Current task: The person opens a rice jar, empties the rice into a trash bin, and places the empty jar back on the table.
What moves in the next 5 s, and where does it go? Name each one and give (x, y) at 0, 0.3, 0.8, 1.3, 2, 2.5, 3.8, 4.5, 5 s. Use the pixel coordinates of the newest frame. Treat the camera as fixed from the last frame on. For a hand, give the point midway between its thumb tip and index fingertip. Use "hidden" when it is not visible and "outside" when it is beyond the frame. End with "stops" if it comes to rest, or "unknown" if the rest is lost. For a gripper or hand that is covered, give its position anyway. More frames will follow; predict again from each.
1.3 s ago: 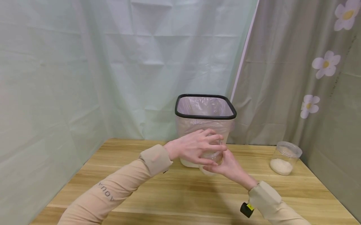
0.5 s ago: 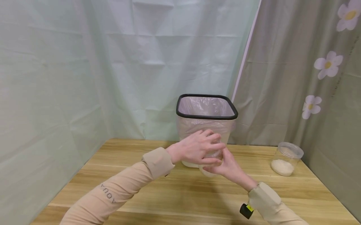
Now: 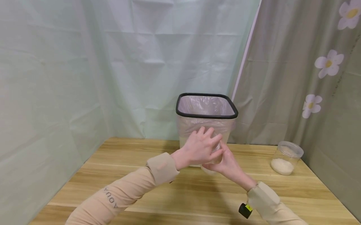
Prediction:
clear plastic rice jar: (212, 159) (212, 159) (213, 158) (215, 155) (218, 154) (222, 153) (234, 147) (239, 145) (241, 144)
left hand: (215, 144) (214, 144) (206, 139) (192, 141) (179, 158) (168, 170) (161, 181) stops
right hand: (201, 151) (198, 153) (202, 153) (207, 153) (211, 152) (215, 152) (227, 146) (232, 146) (234, 144)

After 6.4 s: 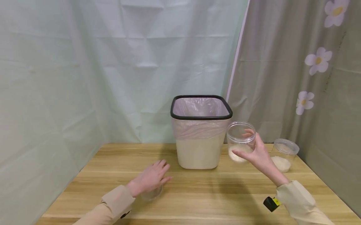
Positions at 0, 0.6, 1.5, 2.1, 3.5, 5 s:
clear plastic rice jar: (241, 142) (243, 138) (247, 132) (249, 129) (250, 124) (248, 109)
left hand: (164, 174) (166, 161) (167, 146) (164, 127) (169, 98) (170, 108)
right hand: (234, 141) (237, 137) (240, 132) (242, 129) (244, 123) (242, 107)

